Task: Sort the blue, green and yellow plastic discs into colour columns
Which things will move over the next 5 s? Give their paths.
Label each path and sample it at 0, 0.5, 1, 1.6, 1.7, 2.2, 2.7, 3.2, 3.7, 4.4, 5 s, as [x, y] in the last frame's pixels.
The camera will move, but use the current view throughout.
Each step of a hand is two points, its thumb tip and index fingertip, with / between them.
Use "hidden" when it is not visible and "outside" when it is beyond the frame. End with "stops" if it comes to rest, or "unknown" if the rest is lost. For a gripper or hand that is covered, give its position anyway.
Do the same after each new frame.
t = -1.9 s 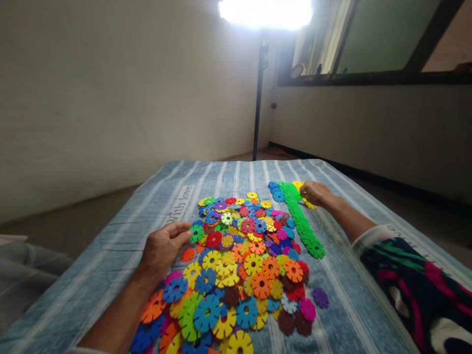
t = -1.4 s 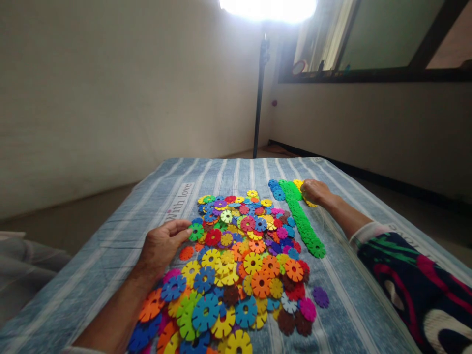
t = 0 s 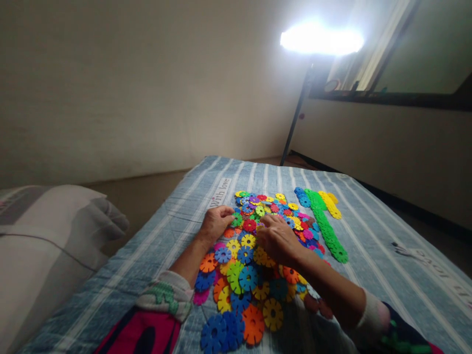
small green plastic disc: hidden hidden [290, 225] [342, 218] [337, 213] [325, 204] [325, 204] hidden hidden hidden hidden
right hand: [259, 239]/[261, 244] [260, 244]/[259, 247] [292, 223]/[291, 228] [343, 215]/[340, 218] [340, 210]/[336, 212] [326, 201]/[323, 202] [326, 202]/[322, 201] [304, 208]/[302, 211] [246, 245]/[255, 244] [255, 222]/[258, 226] [255, 222]/[256, 223]

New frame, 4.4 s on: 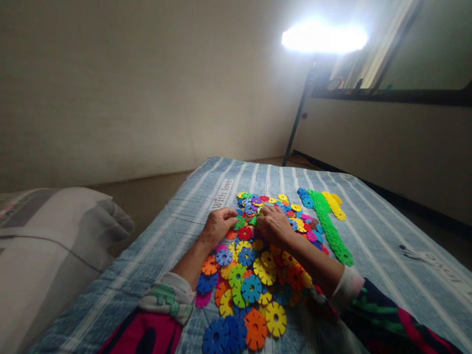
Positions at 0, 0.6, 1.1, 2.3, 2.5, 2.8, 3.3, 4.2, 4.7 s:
green plastic disc: [254, 221] [253, 218] [262, 218] [349, 256] [349, 256] [349, 256] [349, 256] hidden hidden
green plastic disc: [240, 223] [240, 223] [240, 223] [240, 223] [240, 223] [242, 218] [268, 221] [350, 255] [352, 262]
left hand: [238, 221]/[239, 218] [239, 221]/[239, 217] [239, 220]/[239, 216] [242, 218]/[240, 214] [242, 218]/[240, 214] [242, 216]/[240, 212] [267, 222]/[266, 219] [250, 223]/[248, 223] [247, 222]/[245, 221]
right hand: [257, 224]/[260, 228] [258, 224]/[258, 225] [270, 215]/[268, 223] [350, 246]/[355, 256] [350, 241]/[353, 250] [326, 238]/[327, 246] [274, 226]/[270, 227] [357, 252]/[354, 259] [352, 249]/[347, 252]

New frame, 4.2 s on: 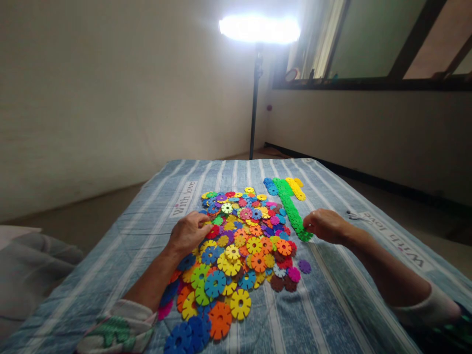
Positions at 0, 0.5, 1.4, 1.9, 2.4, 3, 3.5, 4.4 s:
left hand: [211, 225]/[211, 226] [208, 226]/[207, 225] [202, 237]/[207, 233] [209, 230]/[213, 224] [201, 227]/[206, 223] [204, 226]/[207, 227] [208, 228]/[209, 226] [215, 222]/[218, 226]
right hand: [311, 229]/[309, 236] [307, 228]/[304, 231] [220, 289]/[225, 285] [215, 291]/[220, 288] stops

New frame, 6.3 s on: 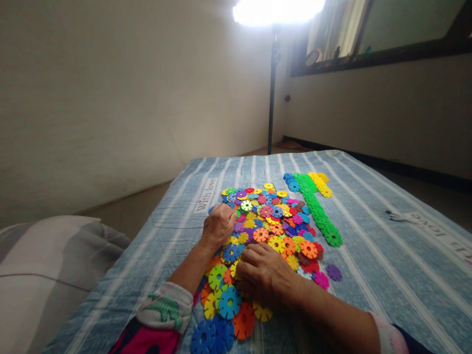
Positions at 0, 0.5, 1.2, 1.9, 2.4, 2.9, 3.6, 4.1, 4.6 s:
small green plastic disc: [237, 213] [247, 220] [261, 230] [317, 186] [316, 188] [316, 189] hidden hidden hidden
left hand: [235, 213]/[235, 219] [247, 217]/[246, 229] [261, 231]/[262, 241] [209, 207]/[210, 207] [208, 210]/[209, 210] [207, 210]/[208, 209] [216, 217]/[220, 208] [223, 218]/[225, 214] [224, 217]/[225, 217]
right hand: [237, 283]/[243, 279] [255, 246]/[252, 235] [266, 231]/[262, 235] [321, 184]/[317, 187] unknown

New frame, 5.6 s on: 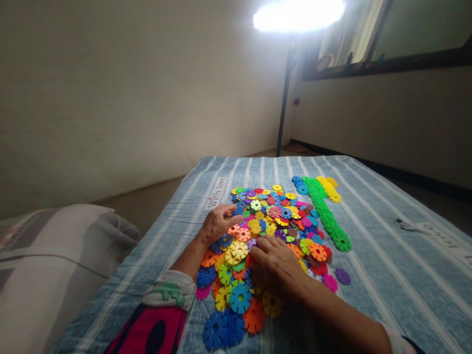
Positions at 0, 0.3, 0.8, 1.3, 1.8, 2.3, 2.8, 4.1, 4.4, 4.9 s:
left hand: [242, 217]/[238, 211] [246, 229]/[242, 209] [241, 224]/[241, 210] [233, 219]/[238, 210] [243, 222]/[241, 216] [249, 244]/[252, 224] [235, 232]/[241, 229] [241, 223]/[244, 224] [244, 233]/[244, 229] [243, 227]/[241, 229]
right hand: [253, 262]/[255, 261] [247, 271]/[250, 273] [267, 243]/[268, 245] [272, 237]/[273, 239] [265, 238]/[268, 235] [277, 226]/[277, 233] stops

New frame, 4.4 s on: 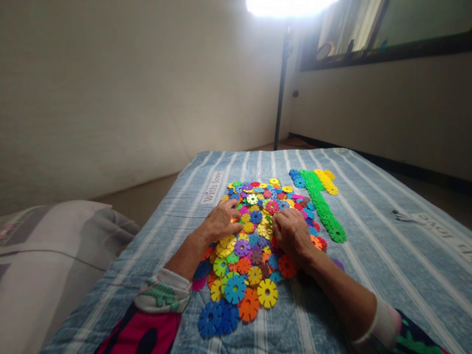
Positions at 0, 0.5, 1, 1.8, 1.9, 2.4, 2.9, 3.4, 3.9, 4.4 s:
green plastic disc: hidden [270, 221] [269, 218] [341, 233] [340, 234] [339, 236] [338, 236] [338, 236] [338, 236] hidden
small green plastic disc: hidden [241, 222] [240, 207] [240, 207] [240, 207] [240, 208] stops
left hand: [239, 226]/[240, 224] [238, 221]/[236, 223] [240, 210]/[239, 211] stops
right hand: [273, 219]/[274, 227] [273, 218]/[274, 227] [275, 214]/[275, 225] [344, 227]/[355, 238] [343, 227]/[354, 238] [344, 228]/[344, 233] [345, 242]/[352, 242] [343, 241]/[349, 242] [343, 239]/[351, 242] [324, 237]/[328, 240]

